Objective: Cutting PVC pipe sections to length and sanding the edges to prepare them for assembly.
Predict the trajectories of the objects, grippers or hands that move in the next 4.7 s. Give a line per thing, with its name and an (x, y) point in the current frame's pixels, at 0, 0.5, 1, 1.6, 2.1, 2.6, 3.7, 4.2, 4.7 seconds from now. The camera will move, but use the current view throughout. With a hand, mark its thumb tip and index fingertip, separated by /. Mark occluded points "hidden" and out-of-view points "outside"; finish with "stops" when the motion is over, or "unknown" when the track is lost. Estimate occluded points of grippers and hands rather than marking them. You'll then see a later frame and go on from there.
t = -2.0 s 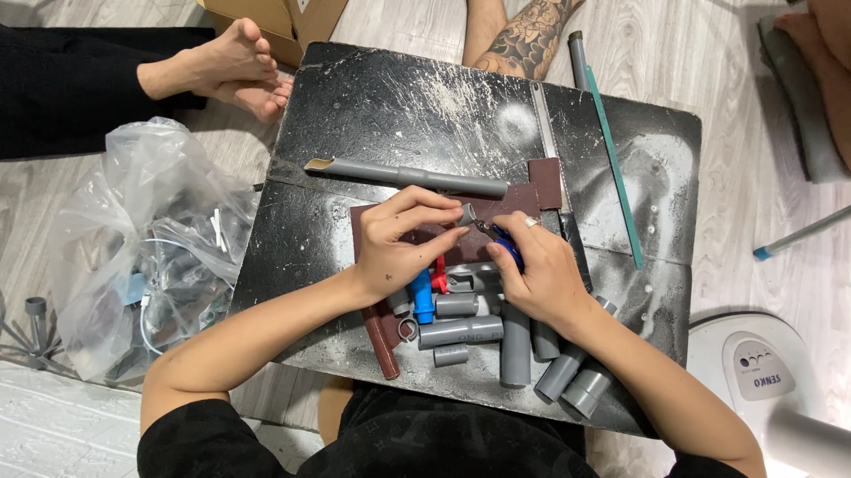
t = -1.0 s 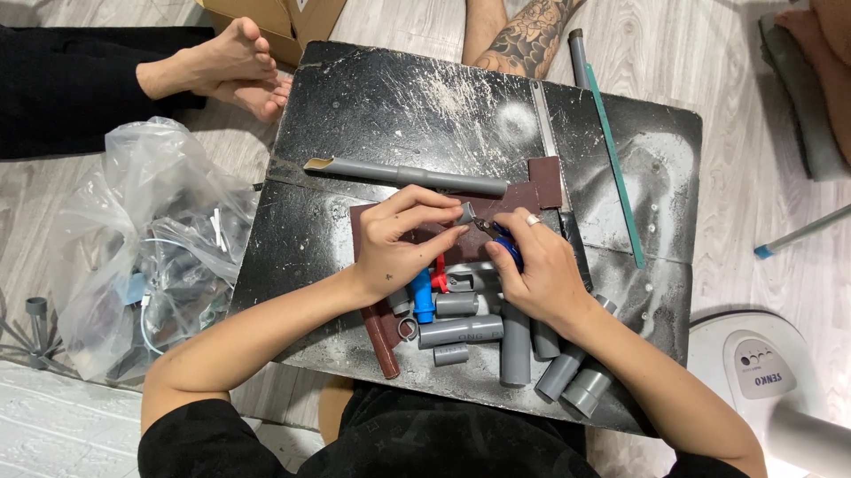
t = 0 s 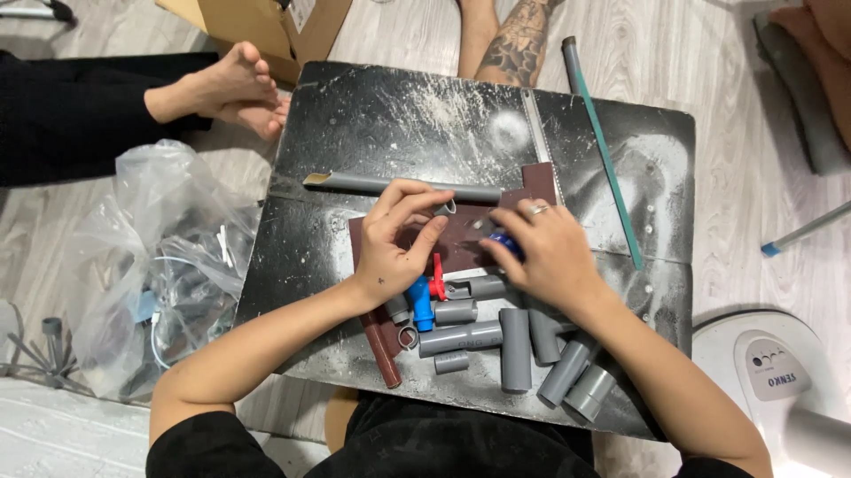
small gray PVC ring: (445, 207) (453, 213) (459, 220) stops
left hand: (443, 213)/(452, 188) (458, 227)/(453, 193) (458, 232)/(457, 206) stops
right hand: (490, 232)/(497, 211) (475, 248)/(480, 226) (487, 230)/(491, 208) stops

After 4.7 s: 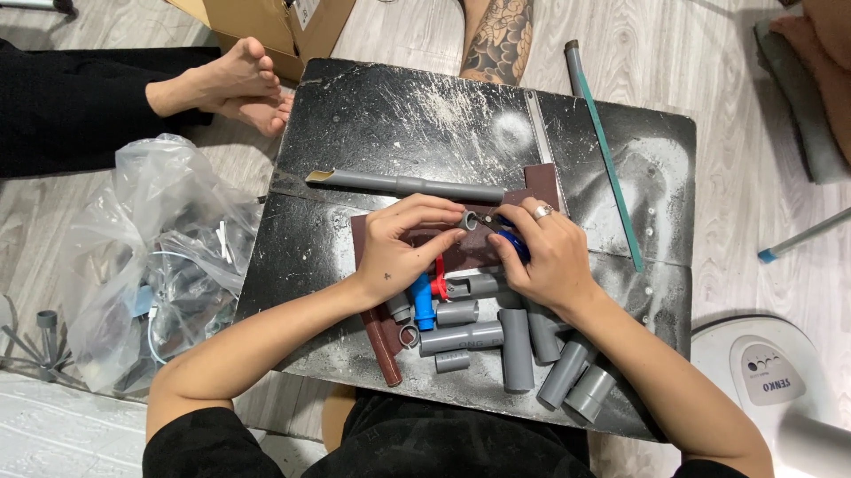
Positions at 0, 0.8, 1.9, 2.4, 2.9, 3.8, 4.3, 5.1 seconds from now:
blue-handled flush cutters: (507, 232) (507, 231) (505, 232) (505, 232) (510, 227) (485, 251) stops
right hand: (492, 230)/(496, 213) (494, 230)/(499, 210) (492, 230)/(496, 213) (492, 232)/(494, 214) (496, 225)/(503, 208) (477, 248)/(470, 211) (483, 241)/(477, 208) (502, 222)/(488, 213)

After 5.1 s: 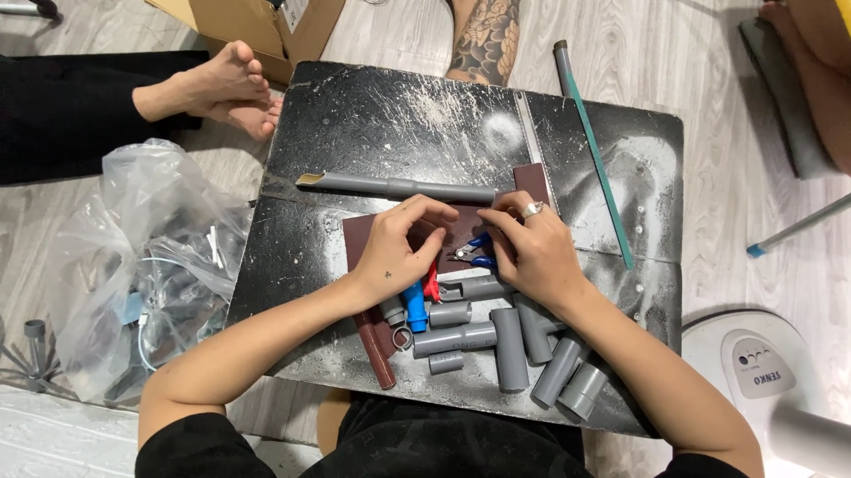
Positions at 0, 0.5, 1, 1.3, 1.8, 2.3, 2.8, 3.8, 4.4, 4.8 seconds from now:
small gray PVC ring: hidden hidden hidden hidden hidden hidden hidden (488, 239) (470, 245) (466, 238)
left hand: (444, 228)/(459, 217) (415, 206)/(428, 200) (446, 293)/(449, 290) (455, 301)/(447, 294) (450, 302)/(441, 296) (442, 293)/(442, 290) (436, 287)/(445, 286) (451, 239)/(460, 224) (456, 248)/(456, 213) (456, 246)/(455, 214)
right hand: (495, 223)/(480, 215) (510, 219)/(523, 232) (489, 239)/(522, 255) (491, 232)/(522, 250) (495, 233)/(526, 247) (507, 231)/(525, 244) (504, 230)/(522, 245) (486, 243)/(476, 225) (477, 254)/(469, 238) (477, 247)/(465, 239)

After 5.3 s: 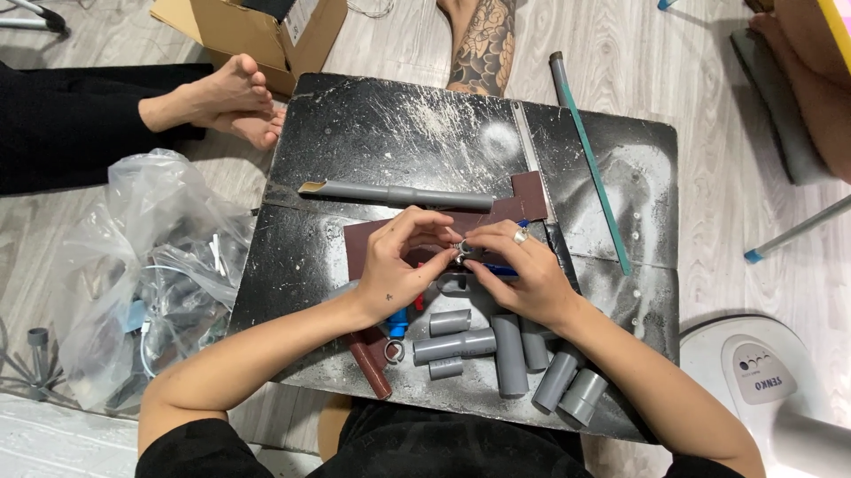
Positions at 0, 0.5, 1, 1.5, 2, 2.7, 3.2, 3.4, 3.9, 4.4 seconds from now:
left hand: (454, 247)/(451, 219) (456, 250)/(450, 221) (456, 243)/(447, 216) (453, 250)/(442, 213) (455, 253)/(442, 214) (457, 247)/(447, 227) (461, 249)/(463, 245) (457, 251)/(460, 243) (454, 250)/(454, 236) (456, 248)/(455, 236)

